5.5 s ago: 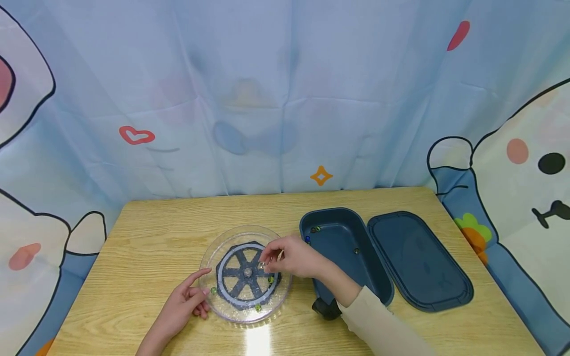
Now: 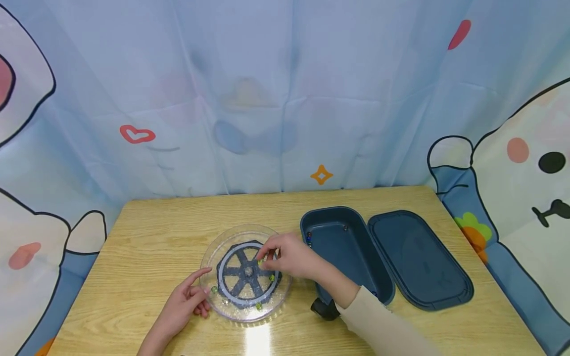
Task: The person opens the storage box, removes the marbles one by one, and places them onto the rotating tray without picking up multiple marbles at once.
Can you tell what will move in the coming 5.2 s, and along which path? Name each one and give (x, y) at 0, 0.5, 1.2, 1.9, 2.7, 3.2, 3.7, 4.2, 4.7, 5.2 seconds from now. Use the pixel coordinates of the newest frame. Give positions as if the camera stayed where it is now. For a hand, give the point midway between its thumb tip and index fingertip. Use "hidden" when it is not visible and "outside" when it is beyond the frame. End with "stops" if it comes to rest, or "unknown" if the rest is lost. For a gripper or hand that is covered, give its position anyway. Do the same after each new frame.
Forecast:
yellow-green glass marble: (260, 261) (260, 265) (252, 299) stops
clear greenish marble: hidden hidden hidden hidden (314, 249) (314, 254) (314, 249) (309, 238) (292, 244) (270, 260)
right hand: (275, 261) (275, 264) (305, 236) (325, 235) (326, 247) (326, 249) (327, 246) (324, 237) (309, 244) (285, 261)

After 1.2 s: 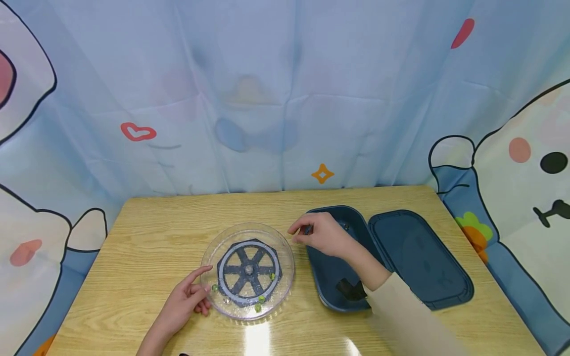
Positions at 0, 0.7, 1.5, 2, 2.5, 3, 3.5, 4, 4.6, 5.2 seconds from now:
clear greenish marble: hidden hidden (314, 248) (315, 252) (314, 248) (310, 237) (293, 243) (271, 259) (259, 267) (260, 268)
right hand: (306, 235) (326, 234) (326, 246) (326, 248) (327, 245) (324, 236) (309, 243) (286, 259) (274, 267) (275, 265)

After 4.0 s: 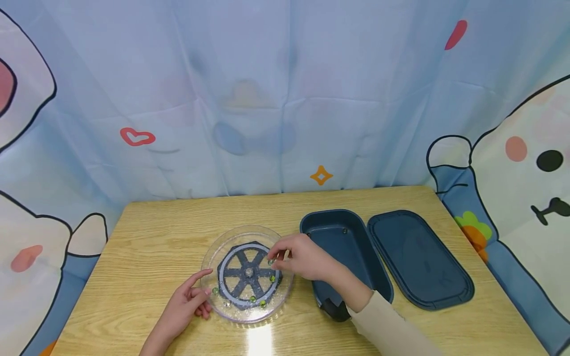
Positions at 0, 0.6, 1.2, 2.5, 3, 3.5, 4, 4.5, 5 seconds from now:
clear greenish marble: (271, 261) (259, 269) (260, 270) (260, 298) stops
right hand: (286, 261) (274, 268) (275, 267) (326, 226) (331, 222) (326, 232) (324, 236) stops

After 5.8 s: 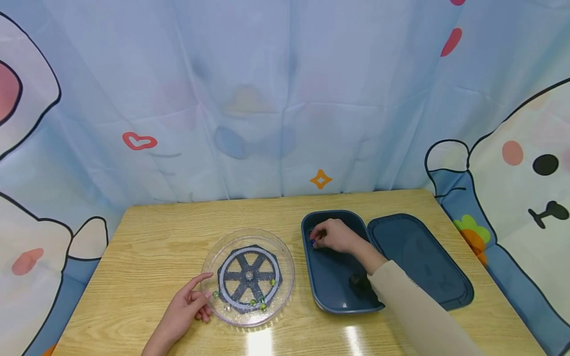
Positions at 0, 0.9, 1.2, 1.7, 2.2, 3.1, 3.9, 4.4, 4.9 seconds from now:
blue glass marble: (313, 243) (305, 232) (293, 238) (258, 264) (255, 288) (234, 312) stops
right hand: (327, 241) (320, 232) (308, 239) (275, 263) (272, 286) (279, 275) (314, 231) (329, 224) (328, 231)

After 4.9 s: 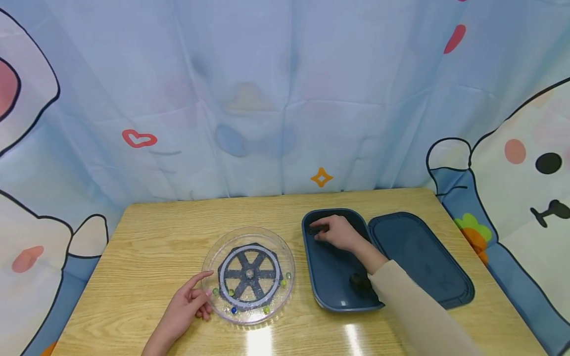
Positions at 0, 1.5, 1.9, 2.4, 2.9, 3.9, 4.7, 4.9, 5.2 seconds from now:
red-amber glass marble: (313, 232) (314, 231) (310, 225) (291, 237) (280, 258) (273, 271) (262, 274) (238, 314) (238, 314)
right hand: (328, 230) (328, 229) (324, 225) (305, 237) (296, 258) (289, 268) (278, 271) (279, 269) (290, 251)

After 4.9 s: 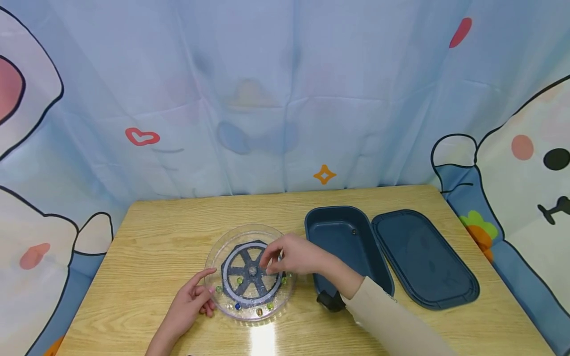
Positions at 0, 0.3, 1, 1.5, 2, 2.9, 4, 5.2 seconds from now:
dark blue glass marble: hidden hidden (373, 292) (373, 292) (373, 292) (367, 289) (341, 256) (269, 252)
right hand: (282, 266) (293, 249) (347, 241) (369, 266) (378, 287) (388, 285) (355, 257) (285, 251)

